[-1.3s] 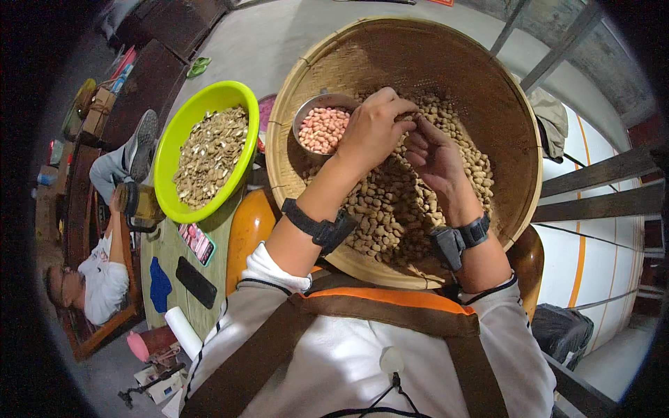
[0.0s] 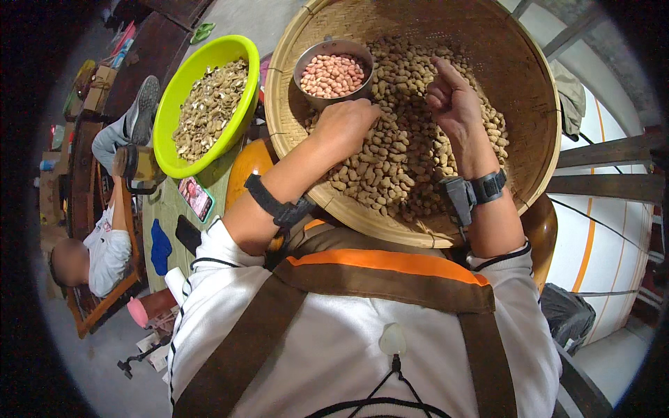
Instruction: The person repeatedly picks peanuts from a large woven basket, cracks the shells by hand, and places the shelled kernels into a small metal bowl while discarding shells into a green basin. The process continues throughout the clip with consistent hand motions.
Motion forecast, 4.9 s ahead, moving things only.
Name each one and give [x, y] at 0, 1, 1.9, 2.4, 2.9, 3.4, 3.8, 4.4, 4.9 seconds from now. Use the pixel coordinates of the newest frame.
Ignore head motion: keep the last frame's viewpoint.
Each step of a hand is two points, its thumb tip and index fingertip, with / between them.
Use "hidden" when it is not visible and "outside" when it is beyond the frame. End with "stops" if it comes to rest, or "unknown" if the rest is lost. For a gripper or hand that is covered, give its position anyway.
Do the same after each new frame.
peanut in its shell: hidden [383, 85] [387, 86] [379, 89] [382, 84] [370, 99] [368, 99] stops
left hand: [361, 129]/[371, 118] [376, 85]/[377, 67] [391, 89]/[397, 75] [372, 85]/[381, 72] [385, 96]/[384, 73] [363, 97]/[378, 89] [360, 111]/[377, 111] [355, 113]/[376, 95] [355, 97]/[372, 95]
right hand: [442, 61]/[433, 58] [386, 91]/[381, 80] [389, 91]/[389, 83] [379, 97]/[380, 79] [382, 92]/[383, 79] [378, 105]/[368, 88] [368, 117]/[362, 106] [372, 99]/[365, 94] [376, 96]/[363, 92]

